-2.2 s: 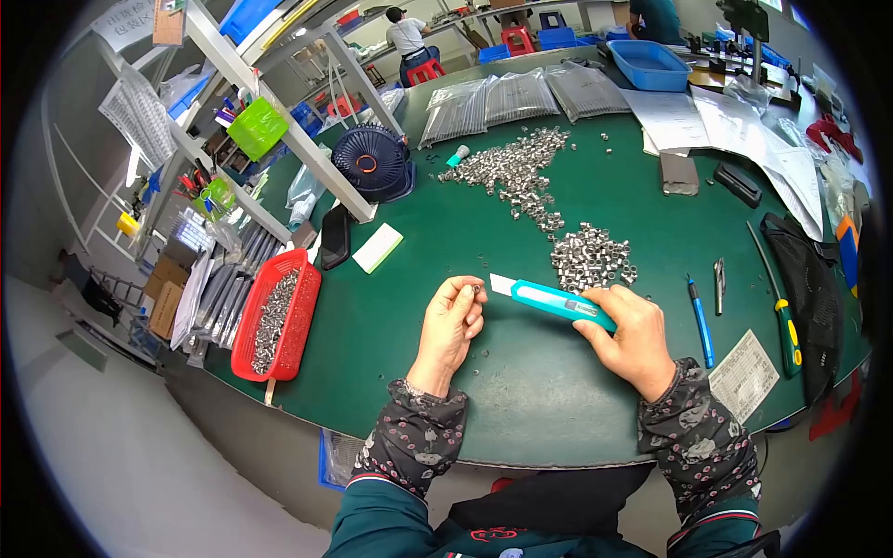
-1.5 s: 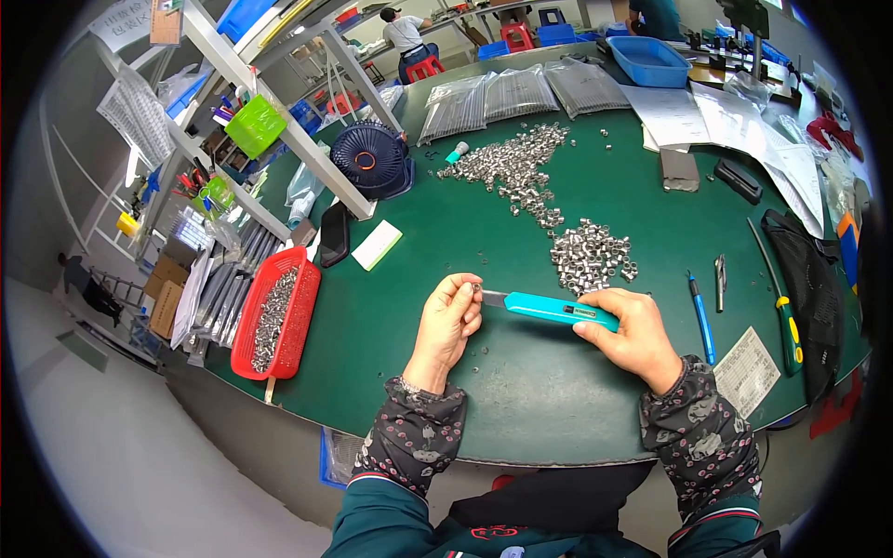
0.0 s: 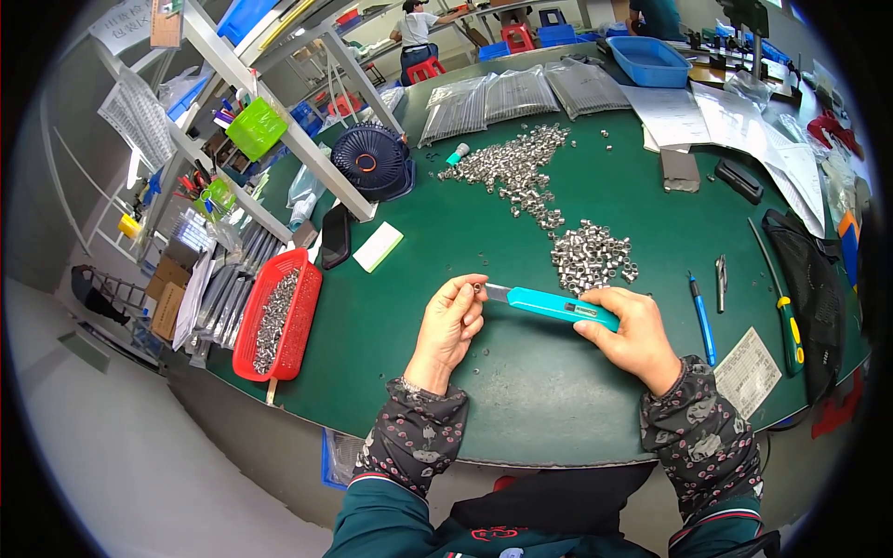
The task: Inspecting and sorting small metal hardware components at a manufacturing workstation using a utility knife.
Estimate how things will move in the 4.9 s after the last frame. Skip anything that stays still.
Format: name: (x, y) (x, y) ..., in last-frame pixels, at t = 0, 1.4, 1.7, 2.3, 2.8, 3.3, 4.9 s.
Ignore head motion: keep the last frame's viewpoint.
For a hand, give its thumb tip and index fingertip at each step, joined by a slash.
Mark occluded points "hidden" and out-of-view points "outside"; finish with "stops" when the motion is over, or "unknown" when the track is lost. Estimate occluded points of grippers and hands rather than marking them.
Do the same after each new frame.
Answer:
small silver metal part: (479, 287) (478, 289) (481, 297) (483, 301) (481, 303) (479, 308) (476, 291)
left hand: (467, 285)/(482, 279) (466, 285)/(480, 285) (469, 287)/(481, 290) (473, 286)/(484, 298) (473, 283)/(482, 301) (472, 282)/(479, 305) (465, 285)/(473, 287)

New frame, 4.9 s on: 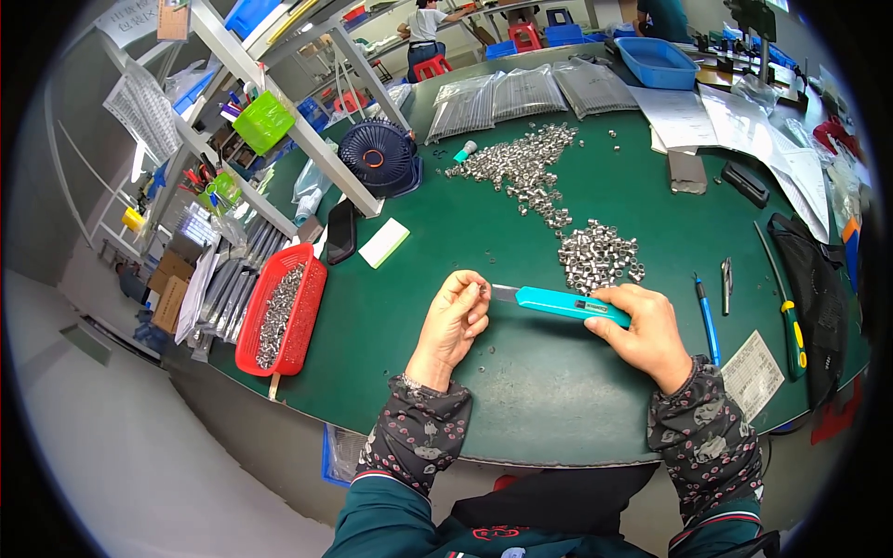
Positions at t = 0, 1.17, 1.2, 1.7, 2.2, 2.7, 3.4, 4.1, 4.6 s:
teal utility knife: (561, 304) (555, 309) (555, 309) (555, 304) (565, 262) (621, 224) (608, 233) (562, 305) (562, 309)
small silver metal part: hidden hidden hidden hidden hidden hidden (544, 298) (487, 287) (494, 296)
left hand: (473, 283)/(480, 284) (478, 285)/(487, 292) (478, 285)/(487, 292) (476, 283)/(486, 297) (463, 280)/(474, 292) (556, 310)/(556, 304) (541, 298)/(536, 296) (476, 282)/(488, 280) (484, 286)/(495, 289)
right hand: (591, 325)/(598, 300) (589, 327)/(597, 302) (589, 327)/(597, 301) (596, 323)/(602, 297) (623, 300)/(611, 270) (641, 267)/(649, 234) (621, 275)/(636, 245) (587, 326)/(592, 310) (590, 328)/(595, 310)

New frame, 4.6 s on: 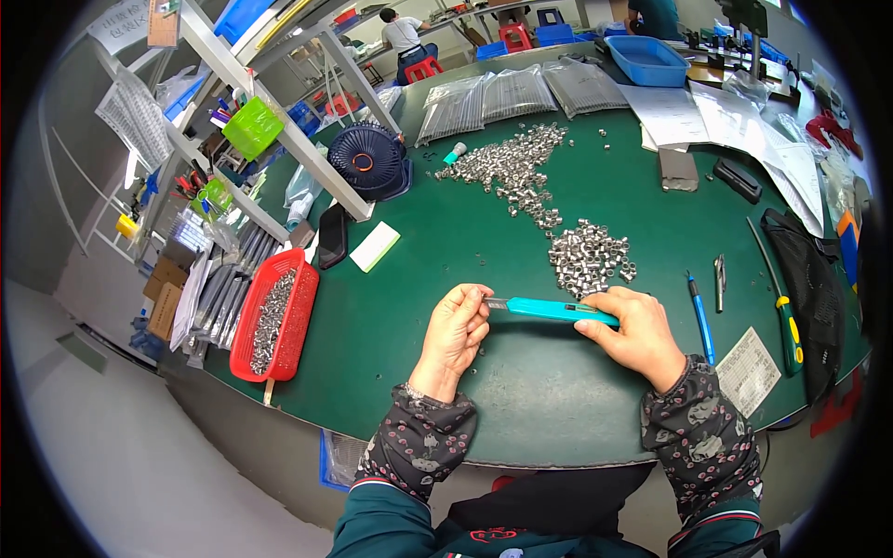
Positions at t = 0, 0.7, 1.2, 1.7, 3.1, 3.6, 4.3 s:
teal utility knife: (553, 310) (548, 306) (557, 282) (561, 287) (555, 303) (554, 309) (549, 310)
right hand: (581, 329)/(586, 311) (586, 325)/(591, 295) (593, 312)/(603, 282) (592, 309)/(599, 279) (586, 320)/(590, 303) (582, 324)/(588, 309) (586, 328)/(592, 297)

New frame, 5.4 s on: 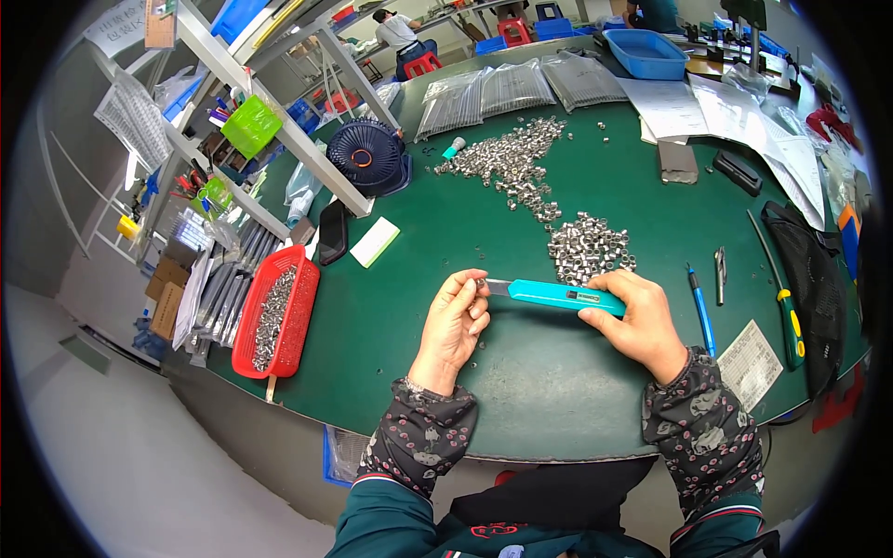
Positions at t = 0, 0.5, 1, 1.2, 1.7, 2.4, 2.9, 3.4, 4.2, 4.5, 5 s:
teal utility knife: (557, 296) (555, 301) (564, 278) (555, 296) (552, 305) (604, 222) (597, 225) (582, 250) (555, 304) (554, 301) (560, 291)
small silver metal part: (480, 283) (485, 290) (474, 291) (478, 287) (481, 298) (510, 312) hidden hidden hidden hidden hidden
small silver metal part: hidden hidden hidden hidden hidden hidden hidden (516, 286) (483, 285) (485, 290) (480, 282)
left hand: (468, 281)/(478, 273) (476, 284)/(485, 282) (464, 278)/(480, 291) (466, 277)/(481, 291) (464, 277)/(480, 294) (507, 288)/(515, 301) (578, 297)/(571, 288) (511, 287)/(512, 282) (474, 279)/(485, 277) (475, 279)/(489, 284) (469, 275)/(486, 275)
right hand: (586, 315)/(594, 288) (584, 318)/(591, 298) (598, 303)/(609, 277) (590, 317)/(597, 287) (585, 324)/(592, 297) (623, 255)/(624, 245) (618, 259)/(620, 245) (606, 276)/(612, 262) (585, 324)/(590, 301) (586, 318)/(595, 293) (590, 311)/(599, 286)

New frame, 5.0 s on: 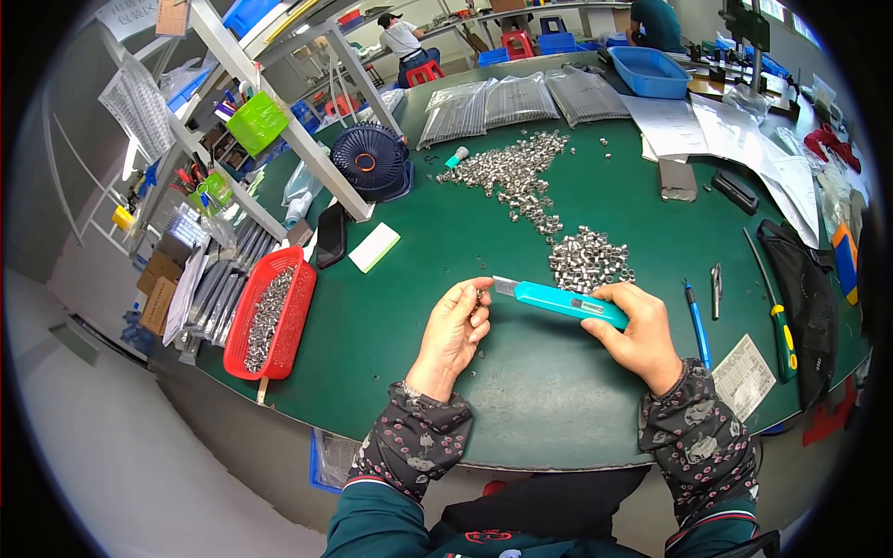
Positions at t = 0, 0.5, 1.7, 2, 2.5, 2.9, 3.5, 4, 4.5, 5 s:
teal utility knife: (561, 303) (555, 311) (557, 308) (551, 317) (552, 316) (550, 316) (552, 318) (550, 313) (555, 312) (563, 289)
small silver metal part: (480, 292) (483, 291) (479, 293) (480, 295) (484, 302) (481, 306) (483, 314) (487, 310) (482, 292) (474, 291)
left hand: (470, 284)/(487, 285) (470, 286)/(487, 283) (467, 285)/(481, 286) (469, 286)/(484, 291) (472, 286)/(486, 301) (472, 283)/(483, 304) (479, 290)/(477, 319) (484, 291)/(482, 318) (470, 288)/(480, 284) (464, 285)/(479, 288)
right hand: (589, 323)/(598, 299) (584, 331)/(592, 304) (585, 328)/(594, 303) (580, 335)/(587, 314) (582, 335)/(590, 312) (584, 335)/(592, 308) (588, 332)/(596, 305) (598, 328)/(600, 300) (583, 330)/(590, 309) (593, 318)/(607, 294)

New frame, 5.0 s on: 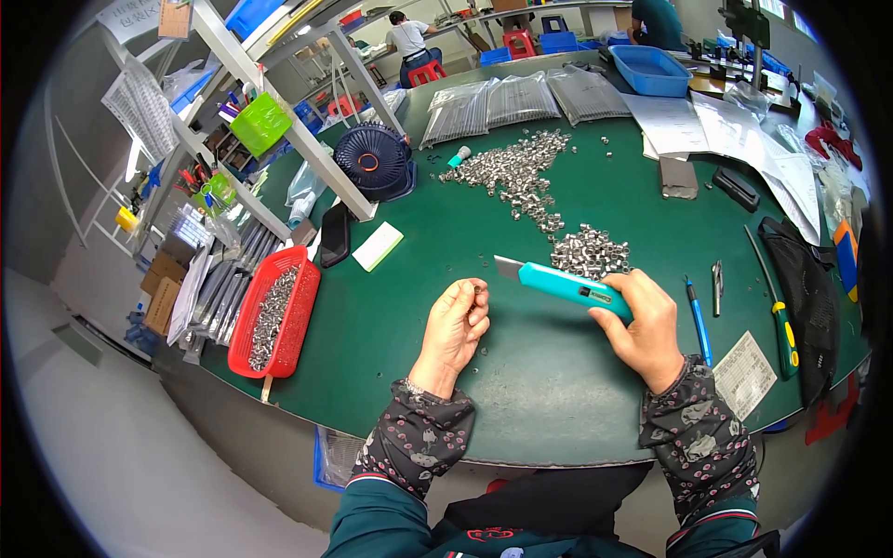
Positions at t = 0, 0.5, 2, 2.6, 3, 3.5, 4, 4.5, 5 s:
teal utility knife: (564, 286) (563, 295) (590, 250) (564, 293) (558, 307) (564, 287) (558, 303) stops
small silver metal part: hidden hidden hidden (479, 282) (486, 283) (480, 284) (482, 283) (487, 292) (489, 296)
left hand: (466, 283)/(481, 286) (468, 283)/(478, 278) (571, 296)/(566, 289) (469, 281)/(480, 274) (476, 281)/(489, 277) (467, 278)/(485, 283) (472, 280)/(485, 273) (476, 281)/(488, 285) (477, 279)/(488, 293)
right hand: (594, 315)/(607, 291) (591, 319)/(602, 294) (609, 283)/(622, 266) (589, 317)/(598, 296) (583, 326)/(590, 311) (589, 316)/(602, 292) (586, 324)/(595, 303) (583, 329)/(591, 311) (587, 329)/(596, 303)

